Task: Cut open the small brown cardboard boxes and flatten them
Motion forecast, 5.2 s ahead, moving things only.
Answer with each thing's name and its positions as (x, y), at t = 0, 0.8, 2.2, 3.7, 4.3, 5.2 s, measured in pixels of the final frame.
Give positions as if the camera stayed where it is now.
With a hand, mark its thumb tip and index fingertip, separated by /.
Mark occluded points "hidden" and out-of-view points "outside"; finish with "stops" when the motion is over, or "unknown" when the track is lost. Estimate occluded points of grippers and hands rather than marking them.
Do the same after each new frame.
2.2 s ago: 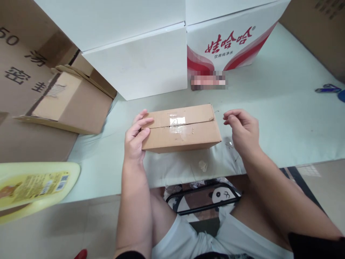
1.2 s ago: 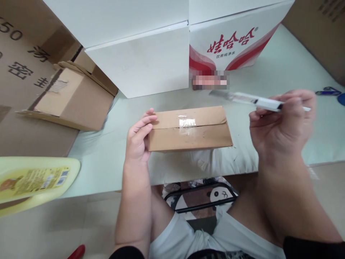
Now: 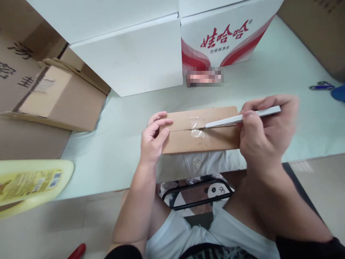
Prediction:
small brown cardboard box with clear tape: (199, 131) (202, 131) (185, 141) (161, 123) (170, 118) (182, 120)
white utility knife: (240, 118) (295, 88) hidden hidden hidden hidden
left hand: (169, 128)/(171, 123) (171, 131)/(170, 123) (157, 125)/(149, 120) (122, 119)/(131, 124) (142, 124)/(133, 114) (178, 145)/(149, 111)
right hand: (246, 112)/(259, 112) (291, 97)/(299, 102) (233, 129)/(213, 140) (217, 129)/(214, 108) (204, 125)/(213, 110) (201, 127)/(220, 108)

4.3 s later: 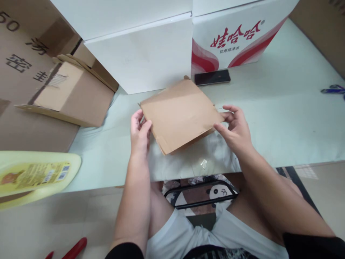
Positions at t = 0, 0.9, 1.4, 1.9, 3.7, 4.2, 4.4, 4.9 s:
small brown cardboard box with clear tape: (181, 115) (194, 116) (204, 112) (216, 108) hidden (295, 30) (284, 32) (284, 32)
left hand: (151, 120)/(141, 111) (186, 143)/(158, 108) (160, 136)/(151, 112) (162, 116)/(153, 114) (136, 119)/(132, 115) (141, 117)/(140, 116) (141, 117)/(140, 116) (127, 123)/(121, 122)
right hand: (213, 124)/(221, 109) (208, 126)/(229, 108) unknown

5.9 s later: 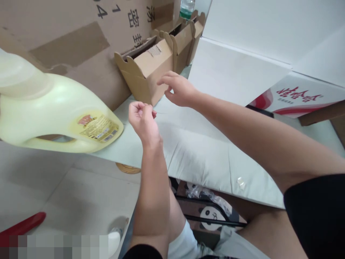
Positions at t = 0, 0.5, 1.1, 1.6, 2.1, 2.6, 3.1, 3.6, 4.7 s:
small brown cardboard box with torn patch: (148, 70) (149, 68) (227, 134) (233, 133) (230, 130) (233, 129) (229, 133) (229, 140) (254, 129)
left hand: (151, 108)/(143, 109) (145, 106)/(139, 110) (192, 102)/(191, 103) (231, 109)/(230, 103) (231, 115)/(229, 102) (241, 116)/(230, 110) (235, 119)/(226, 109) (223, 121)/(228, 119) (236, 133)/(226, 149)
right hand: (167, 91)/(153, 85) (147, 90)/(137, 81) (299, 134)/(286, 146) (303, 141)/(298, 136) (288, 150)/(291, 133) (278, 152)/(288, 131) (292, 151)/(303, 139) (278, 151)/(270, 147) (318, 159)/(302, 135)

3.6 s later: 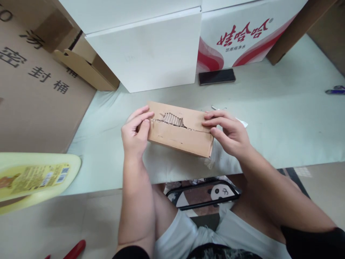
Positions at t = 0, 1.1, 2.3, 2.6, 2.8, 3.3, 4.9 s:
small brown cardboard box with torn patch: (180, 129) (202, 105) (193, 118) (197, 120) (202, 120) (207, 122) (208, 123)
white utility knife: (240, 122) hidden (222, 115) (238, 103) (302, 94) (254, 130) (298, 147)
left hand: (147, 119)/(153, 114) (176, 122)/(184, 138) (184, 130)/(189, 118) (189, 132)/(192, 119) (196, 137)/(200, 121) (214, 144)/(216, 126) (202, 141)/(198, 119)
right hand: (210, 129)/(202, 127) (233, 129)/(219, 101) (226, 119)/(224, 117) (240, 102)/(238, 93) (257, 103)/(258, 92) (232, 123)/(222, 115) (270, 141)/(272, 150)

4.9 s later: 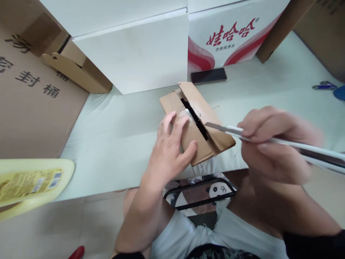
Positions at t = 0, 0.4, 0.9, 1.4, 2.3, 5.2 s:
small brown cardboard box with torn patch: (197, 122) (178, 123) (163, 114) (171, 116) (171, 110) (174, 138)
white utility knife: hidden (232, 116) (210, 110) stops
left hand: (193, 141)/(189, 119) (180, 136)/(171, 122) (147, 121)/(143, 118) (145, 116)/(145, 113) (118, 121)/(128, 131) (131, 132)/(150, 131)
right hand: (251, 138)/(252, 147) (219, 115)/(223, 105) (201, 137)/(196, 124) (194, 137)/(193, 119) (201, 122)/(205, 122) (204, 124)/(204, 112)

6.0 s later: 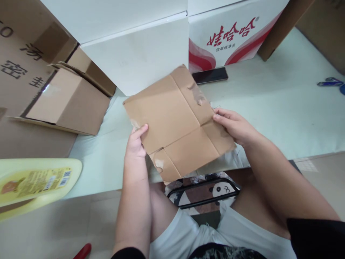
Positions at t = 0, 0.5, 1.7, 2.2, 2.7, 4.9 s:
small brown cardboard box with torn patch: (177, 124) (161, 103) hidden hidden (329, 4) (329, 4)
small brown cardboard box: (69, 104) (69, 104) (69, 104) (69, 104) (69, 104) (164, 151)
left hand: (148, 124)/(146, 120) (139, 118)/(141, 117) (139, 123)/(140, 122) (142, 122)/(143, 121) (136, 122)/(138, 122) (120, 130)/(108, 139)
right hand: (209, 117)/(209, 117) (200, 124)/(205, 121) unknown

